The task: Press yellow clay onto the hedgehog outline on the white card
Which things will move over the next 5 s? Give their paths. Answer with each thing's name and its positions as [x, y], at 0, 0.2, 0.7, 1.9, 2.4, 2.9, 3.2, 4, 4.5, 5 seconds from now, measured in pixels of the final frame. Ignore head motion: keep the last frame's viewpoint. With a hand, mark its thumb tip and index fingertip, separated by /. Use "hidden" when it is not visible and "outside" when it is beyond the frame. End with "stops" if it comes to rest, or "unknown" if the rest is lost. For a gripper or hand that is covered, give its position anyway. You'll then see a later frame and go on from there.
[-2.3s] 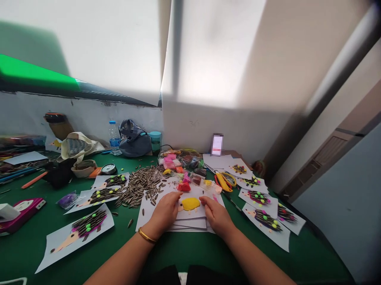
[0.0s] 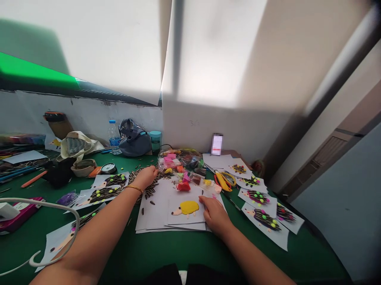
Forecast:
pink clay sculpting tool: hidden hidden hidden hidden [201, 204] [205, 218] [207, 219] [202, 221] [203, 221] [201, 224]
left hand: [157, 170]/[155, 175] [158, 173]/[156, 177] [159, 178]/[158, 181] [168, 218]/[168, 222] [173, 225]/[175, 227] [178, 222]/[182, 224] stops
right hand: [208, 211]/[199, 198] [208, 211]/[199, 198] [207, 210]/[199, 198] [221, 205]/[216, 203] [204, 207]/[202, 206] [197, 219]/[198, 217] [198, 217]/[198, 218] [200, 220]/[198, 222] [200, 220]/[198, 221] [201, 223]/[198, 225]

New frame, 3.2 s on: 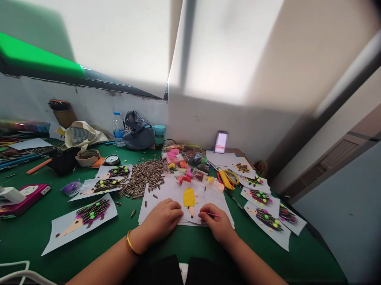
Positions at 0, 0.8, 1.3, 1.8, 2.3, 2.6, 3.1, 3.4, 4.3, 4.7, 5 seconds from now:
pink clay sculpting tool: [210, 215] [204, 217] [205, 217] [203, 219] [203, 220] [203, 221] [202, 219] [202, 219] [202, 219] [202, 219] [207, 215]
right hand: [201, 212]/[200, 213] [202, 215]/[200, 217] [203, 216]/[200, 216] [203, 218]/[200, 220] [204, 220]/[201, 221] [205, 221]/[203, 222] [204, 219]/[202, 221] [204, 220]/[202, 222] [205, 220]/[202, 222] [204, 219]/[202, 222] [206, 212]/[202, 211]

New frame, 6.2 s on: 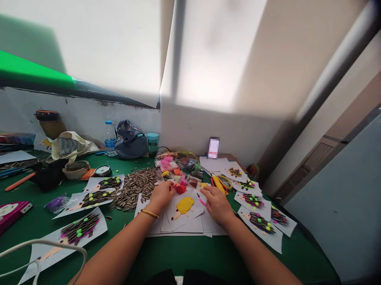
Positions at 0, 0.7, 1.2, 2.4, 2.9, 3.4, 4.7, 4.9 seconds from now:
small bag of red clay: [180, 188] [181, 188] [182, 187] [186, 197] [185, 196] [190, 192] [186, 187] [186, 187]
left hand: [175, 188]/[174, 187] [176, 186]/[174, 182] [177, 186]/[177, 185] [185, 195]/[183, 197] [180, 194]/[181, 199] [177, 191]/[178, 194] [181, 194]/[181, 198] [182, 195]/[181, 197]
right hand: [209, 200]/[199, 190] [189, 196]/[185, 186] [188, 196]/[186, 185] [185, 200]/[183, 198] [185, 199]/[184, 198] [192, 197]/[188, 191] [187, 202]/[180, 194] [187, 204]/[180, 194]

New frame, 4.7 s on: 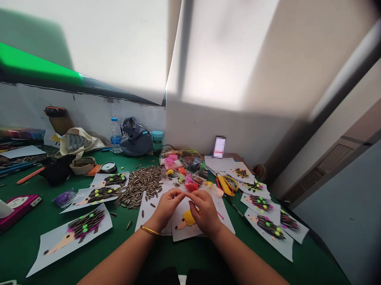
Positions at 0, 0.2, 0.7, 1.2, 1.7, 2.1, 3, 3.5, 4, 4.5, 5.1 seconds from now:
white card with yellow clay hedgehog: [190, 220] [190, 220] [190, 220] [190, 220] [191, 220] [188, 209] [190, 210] [186, 204] [184, 194] [187, 206] [185, 208]
left hand: [186, 193]/[186, 197] [187, 194]/[186, 196] [189, 194]/[192, 197] [189, 196]/[194, 202] [182, 210]/[180, 205] [177, 203]/[177, 202] [175, 202]/[177, 203] [172, 201]/[174, 195] [171, 193]/[172, 195] [174, 199]/[176, 199] [171, 206]/[180, 202]
right hand: [192, 201]/[185, 194] [192, 203]/[185, 193] [190, 201]/[187, 195] [193, 199]/[190, 199] [204, 196]/[202, 197] [203, 200]/[201, 200] [205, 204]/[202, 204] [193, 212]/[195, 215] [208, 202]/[203, 197] [209, 201]/[206, 202] [197, 209]/[195, 210]

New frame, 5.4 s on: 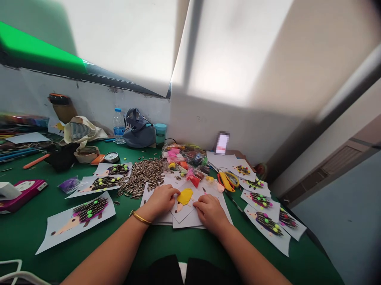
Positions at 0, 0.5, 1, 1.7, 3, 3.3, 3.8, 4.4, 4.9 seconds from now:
white card with yellow clay hedgehog: [185, 200] [185, 200] [185, 200] [185, 200] [185, 200] [185, 200] [183, 201] [177, 202] [178, 203]
left hand: [172, 197]/[180, 194] [173, 197]/[180, 194] [173, 197]/[180, 194] [173, 196]/[180, 194] [172, 191]/[175, 187] [177, 189]/[180, 184] [170, 191]/[174, 190] [170, 204]/[173, 201] [175, 215]/[178, 193]
right hand: [198, 207]/[193, 206] [199, 212]/[193, 208] [199, 212]/[192, 209] [200, 211]/[195, 211] [200, 212]/[198, 212] [200, 212]/[198, 213] [204, 211]/[198, 213] [205, 211]/[198, 212] [204, 216]/[196, 213]

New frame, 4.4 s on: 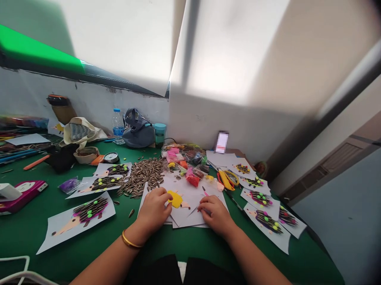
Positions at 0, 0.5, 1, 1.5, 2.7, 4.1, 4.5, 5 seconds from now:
left hand: [169, 203]/[173, 201] [175, 215]/[178, 193] [177, 214]/[178, 192] stops
right hand: [205, 210]/[198, 211] [204, 214]/[196, 212] [205, 210]/[198, 209] [206, 213]/[197, 209] [202, 209]/[198, 209] [191, 198]/[188, 202] [191, 200]/[188, 203] [193, 202]/[188, 202]

